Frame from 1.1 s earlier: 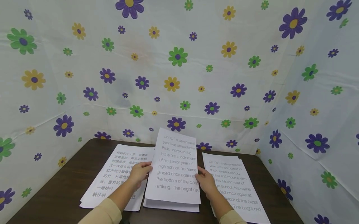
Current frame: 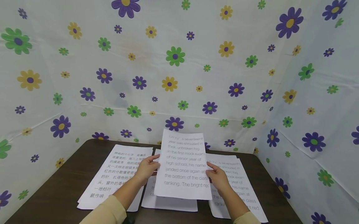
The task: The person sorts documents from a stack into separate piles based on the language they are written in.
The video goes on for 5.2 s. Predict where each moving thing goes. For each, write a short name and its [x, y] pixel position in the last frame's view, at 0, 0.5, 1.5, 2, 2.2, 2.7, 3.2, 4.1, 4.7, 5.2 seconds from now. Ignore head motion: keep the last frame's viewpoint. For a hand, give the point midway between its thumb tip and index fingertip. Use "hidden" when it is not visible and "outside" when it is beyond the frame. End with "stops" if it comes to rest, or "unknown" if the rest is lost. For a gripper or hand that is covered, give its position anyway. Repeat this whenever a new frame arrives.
white sheet with English text: [183, 164] [189, 164] [203, 165] [211, 166] [213, 167] [221, 169] [228, 171] [231, 180] [230, 183] [228, 185]
left hand: [158, 162] [164, 161] [178, 161] [185, 163] [188, 163] [196, 165] [203, 167] [208, 177] [207, 181] [206, 182]
right hand: [208, 169] [214, 169] [228, 171] [235, 173] [238, 173] [246, 176] [254, 179] [258, 186] [255, 187] [253, 187]

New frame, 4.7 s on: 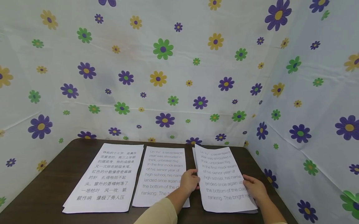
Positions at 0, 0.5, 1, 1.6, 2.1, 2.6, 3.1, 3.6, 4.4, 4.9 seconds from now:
left hand: [199, 176] [198, 178] [198, 178] [196, 173] [196, 166] [188, 161] [174, 159] [156, 158] [141, 160] [141, 165]
right hand: [245, 180] [243, 180] [243, 181] [246, 178] [246, 172] [237, 168] [227, 165] [214, 164] [199, 163] [193, 168]

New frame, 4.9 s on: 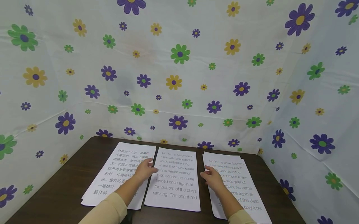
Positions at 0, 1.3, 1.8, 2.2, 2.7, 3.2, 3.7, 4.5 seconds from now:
white sheet with English text: [175, 178] [178, 178] [177, 177] [177, 176] [175, 178] [177, 174] [177, 171] [181, 166]
left hand: [153, 165] [155, 173] [154, 173] [154, 173] [153, 172] [154, 170] [154, 167] [157, 163]
right hand: [204, 172] [200, 177] [200, 177] [200, 177] [199, 177] [200, 178] [200, 175] [205, 170]

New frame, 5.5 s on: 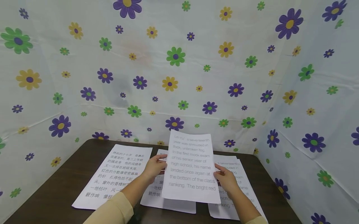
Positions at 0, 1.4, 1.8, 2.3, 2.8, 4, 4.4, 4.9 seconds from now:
white sheet with English text: [191, 166] [218, 171] [225, 174] [228, 176] [228, 181] [226, 185] stops
left hand: [166, 161] [192, 167] [199, 170] [203, 172] [204, 177] [204, 182] [203, 180] [205, 172]
right hand: [216, 171] [244, 177] [251, 180] [254, 183] [254, 186] [251, 188] [252, 186] [252, 177]

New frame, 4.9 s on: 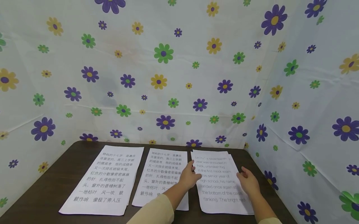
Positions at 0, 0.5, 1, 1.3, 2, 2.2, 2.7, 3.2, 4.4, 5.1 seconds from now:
left hand: [197, 169] [190, 162] [178, 156] [169, 155] [150, 154] [145, 153] [139, 156] [140, 166] [143, 176] [143, 169]
right hand: [243, 172] [238, 165] [229, 162] [224, 160] [211, 159] [208, 158] [200, 159] [194, 168] [190, 176] [191, 176]

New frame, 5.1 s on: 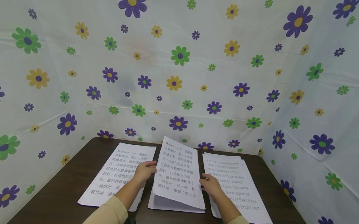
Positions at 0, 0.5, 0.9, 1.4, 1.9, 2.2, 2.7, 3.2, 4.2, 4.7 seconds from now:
white sheet with Chinese text: [178, 174] [179, 168] [179, 165] [177, 161] [168, 159] [162, 158] [151, 159] [140, 160] [126, 165] [124, 171]
left hand: [155, 168] [155, 164] [154, 160] [151, 157] [142, 155] [136, 155] [124, 156] [112, 157] [97, 161] [95, 165]
right hand: [202, 179] [203, 176] [203, 172] [203, 166] [194, 164] [189, 164] [178, 164] [167, 164] [150, 170] [146, 174]

